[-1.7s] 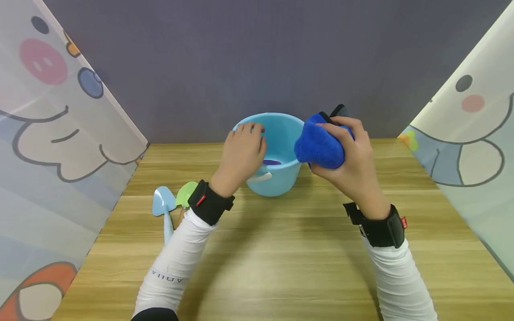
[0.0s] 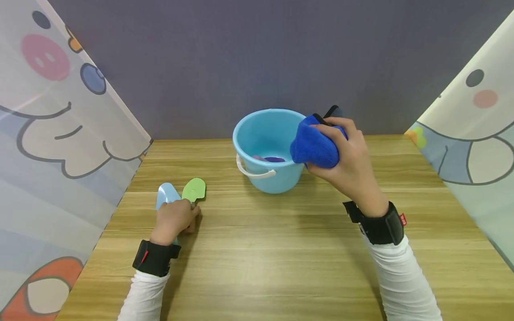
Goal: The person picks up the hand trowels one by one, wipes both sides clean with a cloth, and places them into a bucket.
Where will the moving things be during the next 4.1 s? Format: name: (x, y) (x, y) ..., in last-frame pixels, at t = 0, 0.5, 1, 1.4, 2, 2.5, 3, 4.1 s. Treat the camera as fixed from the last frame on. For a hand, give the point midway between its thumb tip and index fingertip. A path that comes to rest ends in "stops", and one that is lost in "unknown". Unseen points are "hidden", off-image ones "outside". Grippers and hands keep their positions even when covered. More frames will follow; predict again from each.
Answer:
green trowel with wooden handle: (191, 203) (186, 190) (180, 167) (191, 157) (230, 154) (259, 152) hidden hidden
blue and gray cloth: (317, 141) (316, 142) (317, 141) (317, 141) (327, 141) (314, 150) (283, 152) (277, 153)
left hand: (187, 218) (179, 200) (173, 177) (186, 164) (224, 162) (251, 160) (257, 158) (239, 153)

